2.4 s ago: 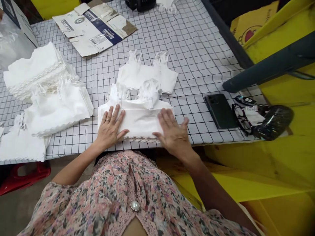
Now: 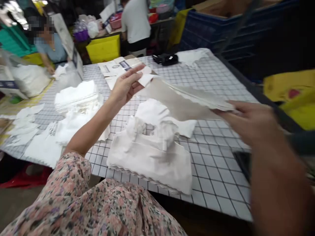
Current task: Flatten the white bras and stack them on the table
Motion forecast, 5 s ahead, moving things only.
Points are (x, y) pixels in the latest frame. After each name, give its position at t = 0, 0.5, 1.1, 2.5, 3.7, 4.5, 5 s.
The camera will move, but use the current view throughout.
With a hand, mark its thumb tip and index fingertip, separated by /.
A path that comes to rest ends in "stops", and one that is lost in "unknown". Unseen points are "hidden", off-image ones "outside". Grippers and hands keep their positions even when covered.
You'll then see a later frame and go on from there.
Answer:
white bra: (180, 102) (182, 121) (149, 159) (150, 163) (150, 162) (150, 156) (149, 158)
left hand: (140, 74)/(141, 69) (120, 108)/(123, 104) (118, 149)/(120, 142) (120, 146)/(115, 145) (125, 154)/(124, 138) (137, 170)/(137, 148) (127, 131)/(127, 126)

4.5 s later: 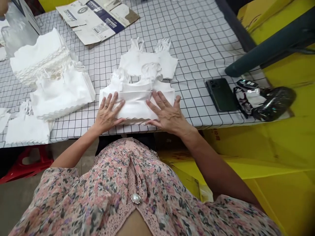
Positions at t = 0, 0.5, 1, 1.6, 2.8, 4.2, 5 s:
white bra: (148, 62) (148, 62) (144, 62) (145, 64) (144, 66) (143, 87) (137, 103)
left hand: (127, 121)/(124, 103) (110, 83)/(110, 79) (118, 64)/(116, 62) (120, 66)/(119, 65) (121, 58)/(122, 58) (103, 87)/(104, 80) (105, 108)/(106, 98)
right hand: (143, 120)/(143, 101) (174, 73)/(173, 76) (168, 65)/(170, 65) (166, 66)/(169, 66) (164, 66)/(168, 66) (186, 77)/(181, 78) (176, 113)/(169, 114)

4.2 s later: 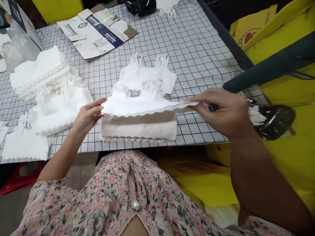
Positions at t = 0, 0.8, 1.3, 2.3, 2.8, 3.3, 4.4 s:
white bra: (145, 106) (138, 119) (138, 119) (141, 115) (143, 113) (140, 119) (142, 110)
left hand: (105, 105)/(105, 98) (106, 124)/(107, 113) (107, 121)/(107, 114) (132, 128)/(139, 114) (133, 128)/(139, 114) (134, 130)/(139, 116) (121, 82)/(117, 79)
right hand: (189, 100)/(184, 100) (178, 130)/(171, 131) (177, 119)/(177, 118) (155, 88)/(159, 83) (165, 63)/(169, 66) unknown

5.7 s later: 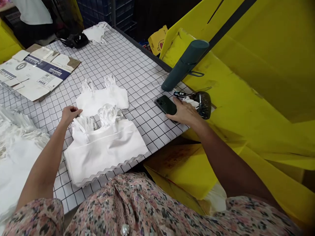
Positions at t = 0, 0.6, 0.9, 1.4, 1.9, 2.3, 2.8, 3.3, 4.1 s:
dark green smartphone: (166, 106) (177, 105) (184, 104) (171, 104) (164, 104) (158, 100) (162, 103) stops
left hand: (82, 112)/(77, 113) (82, 112)/(78, 114) (82, 112)/(77, 114) (82, 112)/(78, 114) (82, 113)/(78, 114) (82, 113)/(78, 114) (82, 112)/(78, 111) (82, 109)/(79, 109) (88, 109)/(84, 108)

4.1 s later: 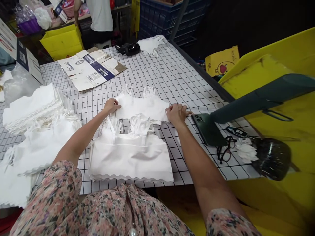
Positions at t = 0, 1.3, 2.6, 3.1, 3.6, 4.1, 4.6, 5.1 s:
white bra: (142, 108) (143, 113) (131, 157) stops
white bra: hidden (137, 116) (137, 116) (137, 116) (137, 108) (135, 104) (142, 92) (127, 167)
left hand: (120, 108)/(117, 106) (97, 101)/(97, 95) (118, 162)/(112, 139) (110, 107)/(110, 105) (115, 107)/(114, 105) (135, 83)/(134, 76) (101, 67)/(103, 61) (98, 151)/(98, 144)
right hand: (168, 109)/(168, 110) (186, 100)/(193, 93) (147, 161)/(151, 141) (160, 108)/(162, 108) (158, 109)/(159, 109) (137, 101)/(139, 96) (164, 85)/(168, 86) (170, 161)/(161, 161)

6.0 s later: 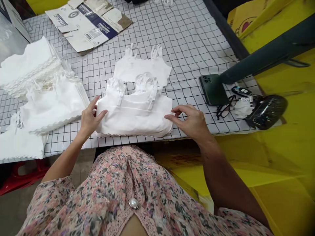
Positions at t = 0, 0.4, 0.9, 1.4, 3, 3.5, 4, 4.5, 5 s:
white bra: (143, 69) (143, 69) (143, 69) (139, 72) (148, 63) (137, 116) (136, 117) (133, 119) (133, 119)
left hand: (106, 112)/(100, 98) (111, 110)/(105, 95) (107, 92)/(104, 82) (116, 73)/(114, 69) (85, 49)/(85, 40) (100, 113)/(98, 102) (121, 124)/(117, 104) (110, 69)/(110, 67) (121, 71)/(116, 69)
right hand: (164, 115)/(169, 116) (157, 103)/(158, 92) (173, 88)/(173, 82) (163, 71)/(166, 70) (189, 37)/(190, 37) (165, 106)/(170, 97) (146, 121)/(151, 102) (170, 70)/(170, 74) (172, 70)/(175, 69)

